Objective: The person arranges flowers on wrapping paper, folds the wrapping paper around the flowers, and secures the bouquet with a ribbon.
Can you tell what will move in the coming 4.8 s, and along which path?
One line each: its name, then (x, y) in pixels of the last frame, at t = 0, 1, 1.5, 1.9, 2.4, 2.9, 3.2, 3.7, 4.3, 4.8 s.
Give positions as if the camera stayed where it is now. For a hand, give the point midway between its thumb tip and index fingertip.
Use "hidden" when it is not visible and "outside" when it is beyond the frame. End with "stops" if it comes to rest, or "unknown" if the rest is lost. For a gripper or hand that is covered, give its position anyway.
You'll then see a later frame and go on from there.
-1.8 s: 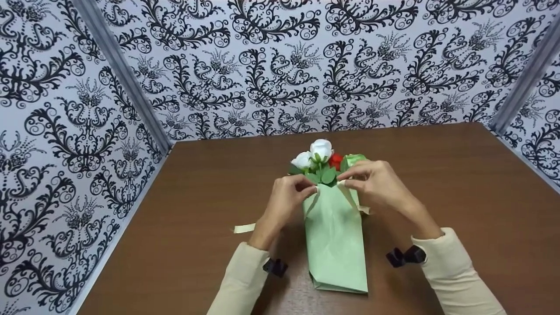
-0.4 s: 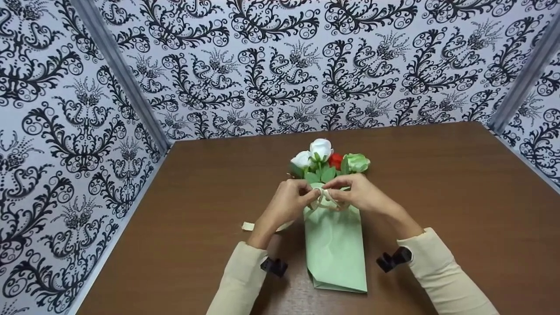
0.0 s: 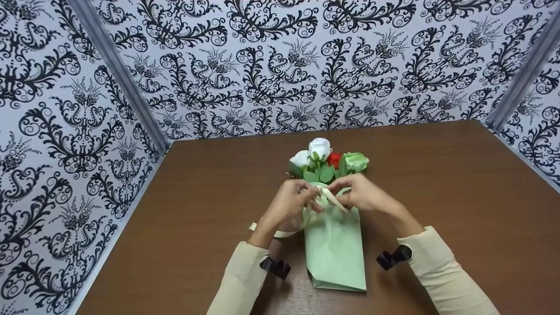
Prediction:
cream satin ribbon: (326, 193) (327, 192) (329, 192) (327, 193) (330, 213) stops
left hand: (321, 197) (320, 196) (315, 195) (308, 196) (275, 217) (260, 219) (249, 221) (245, 221) (264, 212) (292, 212)
right hand: (328, 200) (336, 195) (348, 195) (360, 195) (407, 222) (415, 224) (420, 225) (425, 225) (407, 214) (385, 219)

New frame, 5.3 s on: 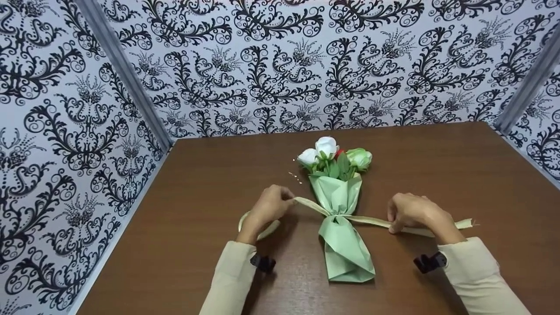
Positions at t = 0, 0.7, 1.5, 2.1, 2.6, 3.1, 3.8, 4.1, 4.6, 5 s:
cream satin ribbon: (336, 216) (335, 216) (335, 215) (335, 214) (333, 213) (329, 211) (328, 209) (328, 208) (329, 204) (334, 210)
left hand: (298, 206) (306, 195) (306, 200) (310, 203) (314, 201) (319, 194) (315, 192) (314, 210) (301, 220) (345, 234)
right hand: (393, 231) (393, 218) (375, 189) (357, 169) (333, 182) (319, 197) (321, 195) (324, 195) (334, 190) (334, 190)

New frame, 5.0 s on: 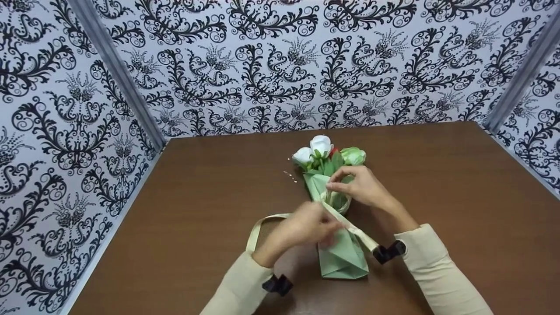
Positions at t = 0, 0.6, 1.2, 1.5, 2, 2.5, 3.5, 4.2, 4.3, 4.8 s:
left hand: (341, 231) (328, 200) (319, 200) (311, 202) (315, 206) (329, 211) (322, 206) (326, 205) stops
right hand: (329, 188) (330, 195) (341, 217) (363, 220) (372, 215) (375, 215) (335, 202) (328, 209) (328, 209) (337, 207)

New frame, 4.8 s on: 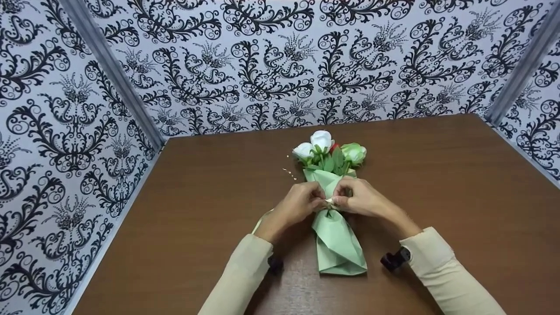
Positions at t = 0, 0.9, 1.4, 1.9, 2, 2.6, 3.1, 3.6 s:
left hand: (327, 203) (325, 199) (318, 201) (314, 204) (313, 205) (310, 209) (306, 210) unknown
right hand: (336, 204) (339, 200) (350, 196) (358, 198) (360, 199) (371, 207) (373, 208) unknown

